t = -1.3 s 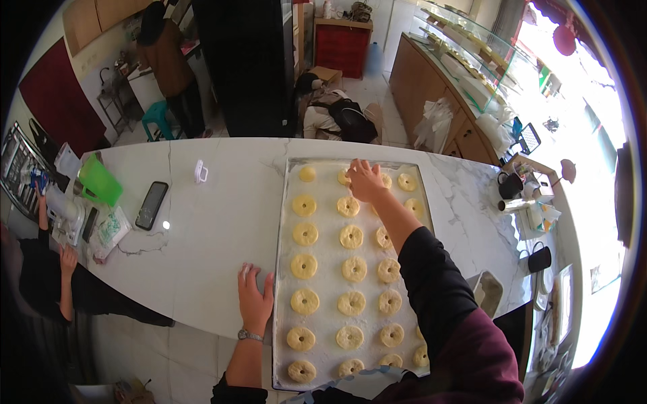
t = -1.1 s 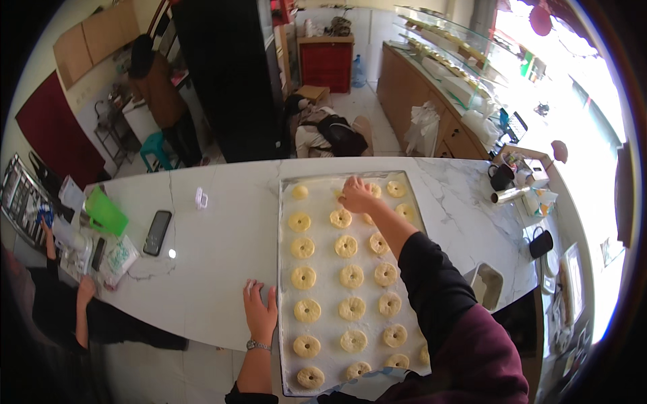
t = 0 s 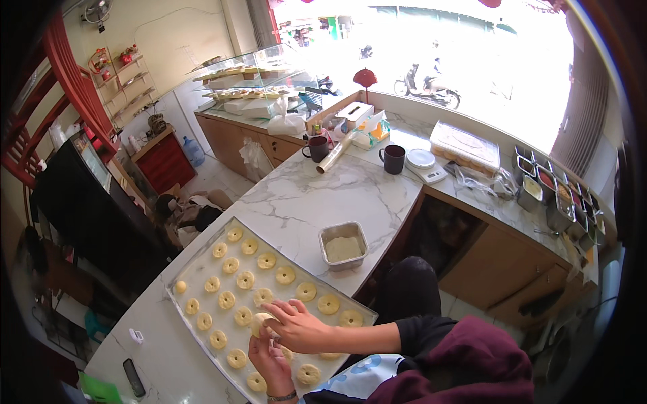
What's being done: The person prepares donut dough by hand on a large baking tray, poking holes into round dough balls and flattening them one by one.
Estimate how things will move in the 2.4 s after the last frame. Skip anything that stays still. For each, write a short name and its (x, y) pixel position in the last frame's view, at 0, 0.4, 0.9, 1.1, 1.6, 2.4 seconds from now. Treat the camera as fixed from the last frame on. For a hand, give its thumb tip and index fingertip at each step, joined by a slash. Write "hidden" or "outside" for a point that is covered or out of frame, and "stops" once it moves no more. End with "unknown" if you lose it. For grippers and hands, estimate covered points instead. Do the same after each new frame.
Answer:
round pale yellow dough piece: (263, 324) (261, 331) (264, 331) (265, 335) (270, 345) (279, 352)
left hand: (259, 330)/(263, 326) (263, 334)/(259, 327) (260, 337)/(250, 329) (258, 340)/(251, 332) (260, 344)/(256, 336) (269, 347)/(269, 340)
right hand: (277, 339)/(269, 325) (275, 332)/(266, 322) (272, 329)/(257, 322) (275, 332)/(260, 324) (274, 340)/(260, 334) (279, 345)/(263, 342)

